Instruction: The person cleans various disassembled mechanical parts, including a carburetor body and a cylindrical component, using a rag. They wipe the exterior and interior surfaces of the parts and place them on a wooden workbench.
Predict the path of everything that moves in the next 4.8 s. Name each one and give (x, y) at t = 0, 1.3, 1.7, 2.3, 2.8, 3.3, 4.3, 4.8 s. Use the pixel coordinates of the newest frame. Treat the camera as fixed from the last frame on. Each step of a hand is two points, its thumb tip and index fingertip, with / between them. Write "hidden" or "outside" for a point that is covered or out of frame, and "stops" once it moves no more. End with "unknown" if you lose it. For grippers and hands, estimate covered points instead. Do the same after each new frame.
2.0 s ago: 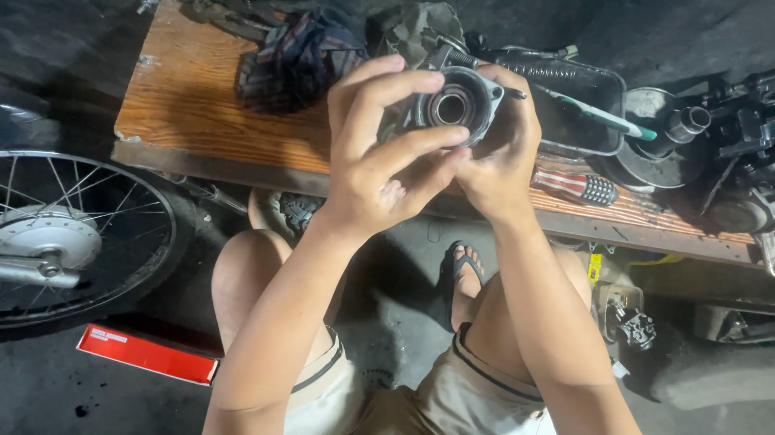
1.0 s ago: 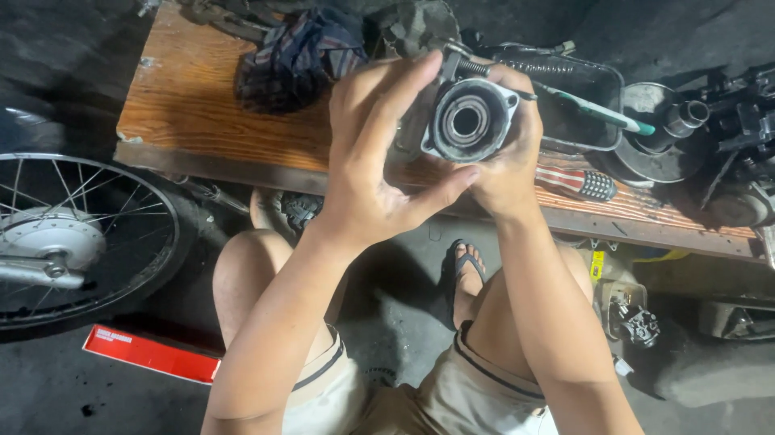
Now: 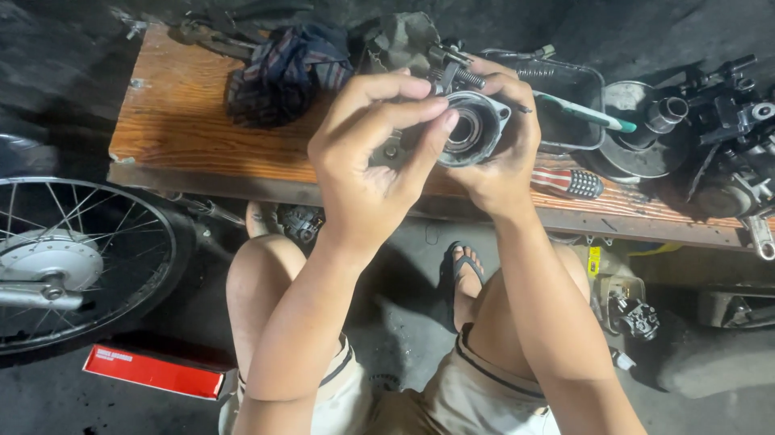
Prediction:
metal carburetor body: (454, 118) (456, 112) (459, 105) (444, 111) (384, 87) (340, 95) (323, 78) (324, 82)
grey rag: (402, 41) (402, 41) (402, 41) (402, 41) (402, 41) (402, 41) (383, 94) (372, 130)
left hand: (450, 119)/(441, 103) (490, 154)/(472, 82) (478, 134)/(498, 92) (454, 118)/(467, 77) (397, 108)/(341, 42) (351, 111)/(271, 46) (352, 113)/(251, 66) (353, 119)/(268, 72)
right hand: (430, 157)/(483, 88) (431, 155)/(483, 78) (441, 146)/(480, 80) (421, 137)/(461, 73) (396, 153)/(447, 49) (471, 106)/(463, 68) (383, 118)/(379, 99) (392, 127)/(374, 110)

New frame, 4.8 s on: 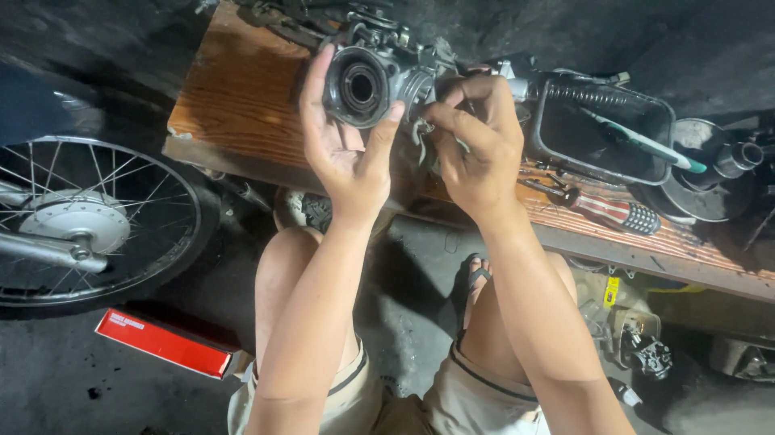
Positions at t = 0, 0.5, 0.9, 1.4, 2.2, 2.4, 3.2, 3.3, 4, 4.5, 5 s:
metal carburetor body: (381, 75) (380, 80) (379, 80) (362, 73) (391, 85) (402, 89) (429, 101) (430, 103) (449, 114) (469, 111) (469, 111)
grey rag: (426, 127) (434, 119) (429, 120) (467, 103) (443, 53) stops
long coil spring: (579, 92) (579, 92) (579, 92) (579, 92) (579, 92) (579, 92) (579, 92) (578, 93) (576, 97) (581, 106) (608, 117)
left hand: (403, 115)/(330, 59) (409, 124)/(338, 62) (413, 122)/(348, 57) (360, 100)/(306, 40) (421, 117)/(374, 53) (423, 123)/(385, 56) (435, 127)/(408, 62) (437, 128)/(411, 62) (457, 143)/(436, 72) (404, 79)/(417, 43) (428, 37)/(409, 35)
right hand: (439, 128)/(425, 109) (428, 123)/(440, 104) (430, 132)/(438, 112) (508, 92)/(518, 68) (482, 82)/(468, 47) (488, 120)/(481, 102) (528, 122)/(526, 110) (571, 104)/(569, 91) (564, 102)/(563, 77) (555, 100)/(556, 83) (556, 107)/(566, 95)

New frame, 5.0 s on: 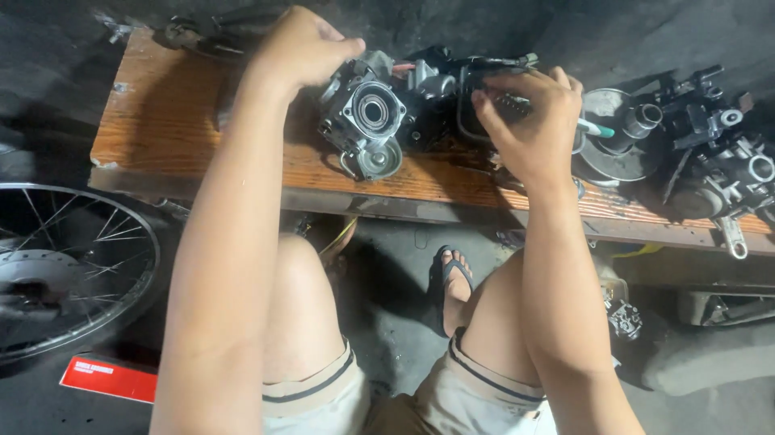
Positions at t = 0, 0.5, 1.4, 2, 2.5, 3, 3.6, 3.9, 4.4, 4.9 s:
grey rag: (373, 60) (360, 29) (428, 41) (512, 98) (487, 76) (514, 84) (507, 75) outside (356, 16) (361, 34)
long coil spring: (511, 100) (509, 94) (497, 64) (535, 76) (496, 71) (550, 69) (549, 76) (526, 83) (433, 107) (398, 104)
left hand: (356, 47)/(340, 47) (345, 12)/(340, 12) (417, 47)/(414, 23) (514, 78)/(533, 32) (451, 53)/(488, 25) (512, 106)/(508, 66) (495, 88)/(497, 76) (419, 26)/outside (366, 37)/outside (394, 132)/(402, 78)
right hand: (479, 98)/(485, 86) (482, 105)/(486, 83) (495, 93)/(512, 76) (519, 100)/(536, 82) (486, 116)/(502, 101) (518, 97)/(539, 72) (539, 86)/(557, 65) (527, 85)/(561, 61) (417, 124)/(451, 88) (388, 119)/(414, 87)

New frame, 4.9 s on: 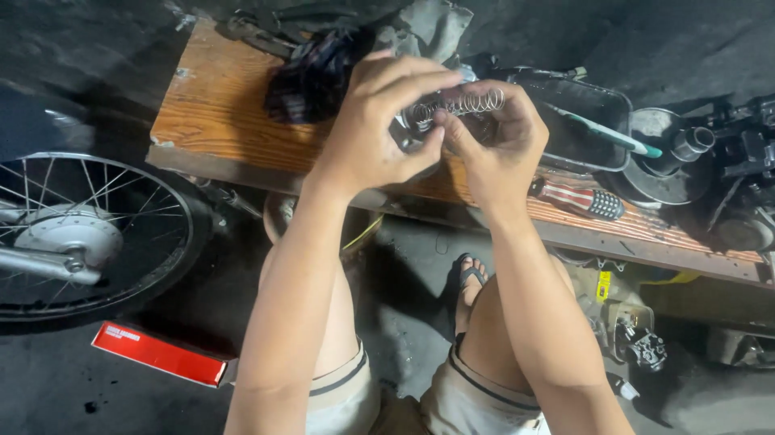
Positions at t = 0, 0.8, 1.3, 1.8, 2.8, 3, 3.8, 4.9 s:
grey rag: (430, 29) (430, 29) (430, 29) (430, 29) (370, 30) (360, 30) (518, 196) (570, 119)
round metal carburetor cap: (432, 167) (447, 180) (454, 167) (460, 155) (537, 95) (543, 92) (559, 147) (535, 128)
left hand: (443, 133)/(460, 81) (442, 125)/(442, 98) (460, 155)/(436, 73) (374, 46)/(389, 29) unknown
right hand: (437, 120)/(468, 92) (440, 186)/(428, 174) (459, 173)/(455, 165) (486, 158)/(477, 150) (571, 102)/(562, 106) (575, 101)/(565, 110) (602, 143)/(575, 137) (561, 148)/(583, 107)

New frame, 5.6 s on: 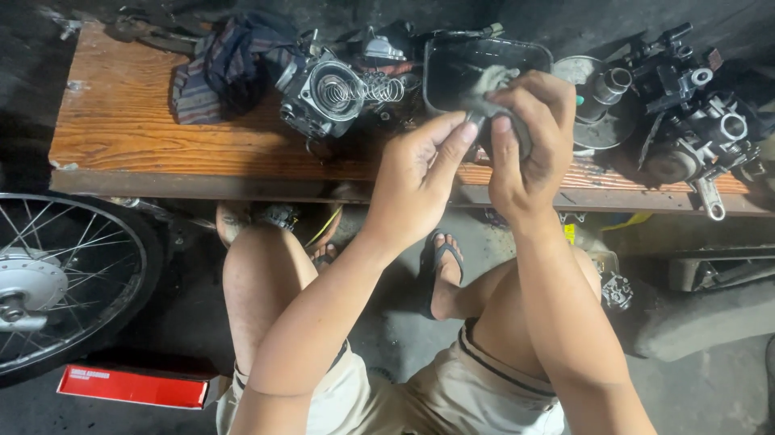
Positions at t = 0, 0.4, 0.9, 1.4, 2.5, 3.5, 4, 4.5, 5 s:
grey rag: (499, 109) (503, 108) (525, 92) (455, 107) (475, 136) (515, 92) (505, 96) (498, 97) (491, 149)
round metal carburetor cap: (477, 123) (474, 118) (463, 82) (461, 80) (429, 84) (466, 127) (449, 90) (452, 85) (476, 100)
left hand: (471, 136)/(485, 122) (466, 136)/(481, 122) (447, 120)/(461, 92) (408, 122)/(461, 101) (423, 109)/(424, 99) (469, 141)/(470, 149) (438, 123)/(447, 104) (449, 129)/(458, 105) (460, 137)/(456, 125)
right hand: (495, 121)/(490, 96) (507, 97)/(501, 83) (550, 105)/(546, 66) (443, 127)/(441, 111) (444, 140)/(447, 124) (496, 120)/(488, 95) (491, 114)/(490, 94) (467, 118)/(471, 104) (478, 125)/(521, 106)

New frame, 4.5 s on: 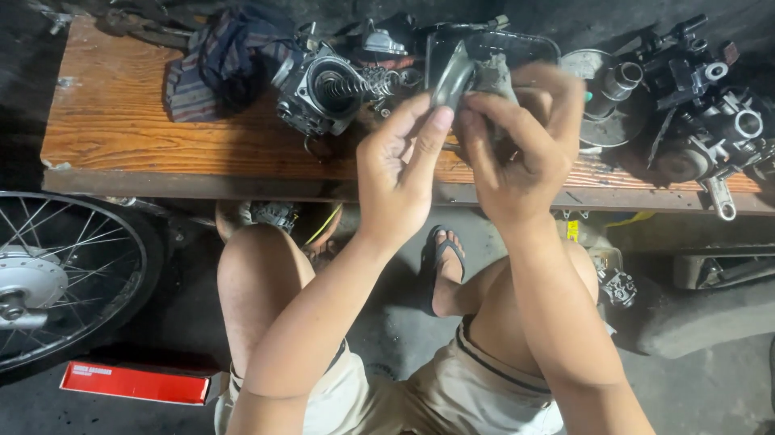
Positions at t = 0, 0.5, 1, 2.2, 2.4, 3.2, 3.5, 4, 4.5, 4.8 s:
grey rag: (499, 91) (492, 145) (513, 110) (519, 94) (506, 103) (500, 116) (453, 111) (460, 148) (489, 184) (507, 161)
round metal carburetor cap: (452, 80) (476, 95) (471, 83) (478, 111) (463, 101) (435, 120) (434, 123) (443, 132) (463, 141) (460, 134)
left hand: (448, 124)/(457, 100) (460, 133)/(456, 120) (458, 129)/(463, 115) (460, 120)/(479, 99) (455, 116)/(451, 68) (418, 106)/(455, 71) (426, 113)/(449, 70) (444, 132)/(461, 90) (475, 182)/(504, 135) (448, 146)/(482, 97)
right hand: (467, 113)/(471, 99) (478, 120)/(523, 100) (543, 86)/(557, 55) (500, 108)/(517, 62) (474, 122)/(509, 85) (489, 116)/(523, 94) (455, 137)/(443, 105) (454, 155)/(454, 155) (480, 134)/(475, 161) (517, 131)/(484, 131)

